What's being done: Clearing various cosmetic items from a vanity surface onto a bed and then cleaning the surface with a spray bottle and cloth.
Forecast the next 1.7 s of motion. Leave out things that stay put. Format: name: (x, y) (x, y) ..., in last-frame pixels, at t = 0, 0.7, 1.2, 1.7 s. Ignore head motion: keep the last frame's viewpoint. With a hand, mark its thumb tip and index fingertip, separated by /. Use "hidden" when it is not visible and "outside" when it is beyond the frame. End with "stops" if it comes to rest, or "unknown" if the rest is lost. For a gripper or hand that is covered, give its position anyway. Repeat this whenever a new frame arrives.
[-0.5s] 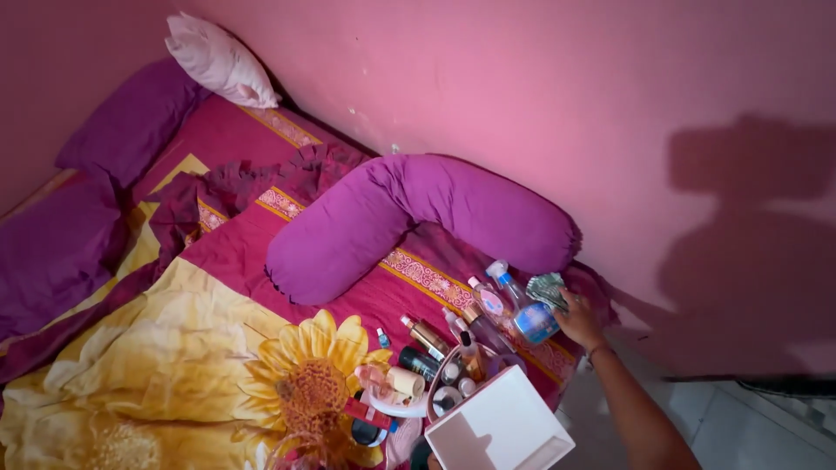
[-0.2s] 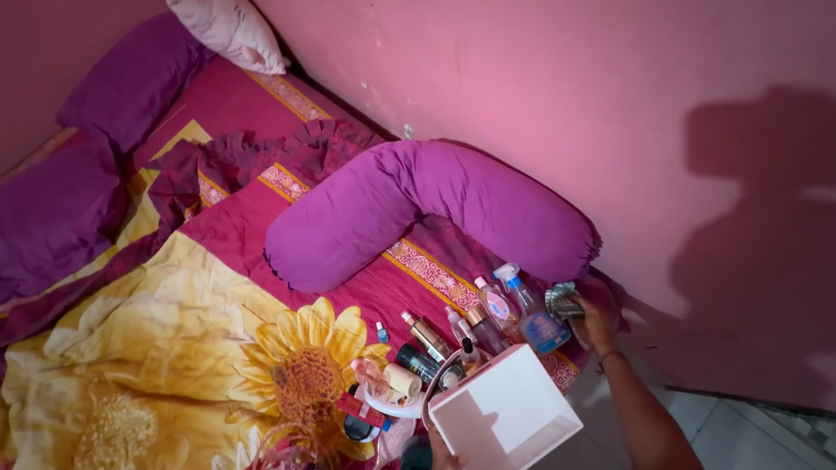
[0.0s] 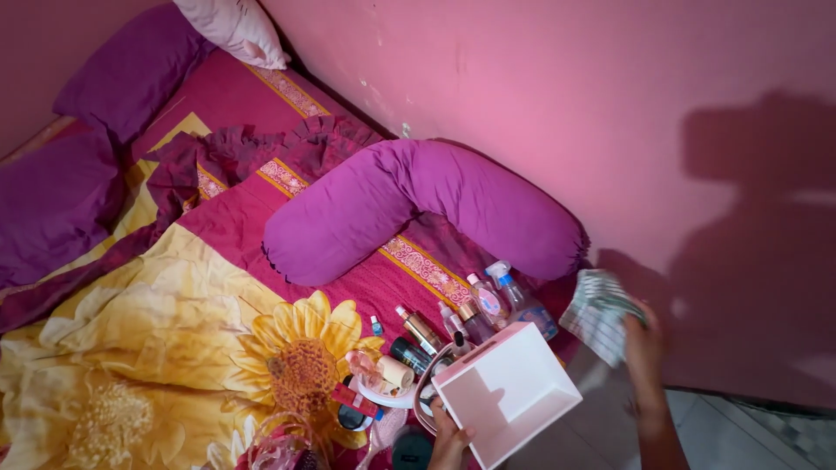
pale pink plastic drawer box: (507, 394) (670, 466) outside outside
green and white checkered cloth: (600, 315) outside outside hidden
left hand: (474, 427)/(455, 394) outside/(596, 441) outside outside
right hand: (627, 322)/(628, 301) outside outside outside

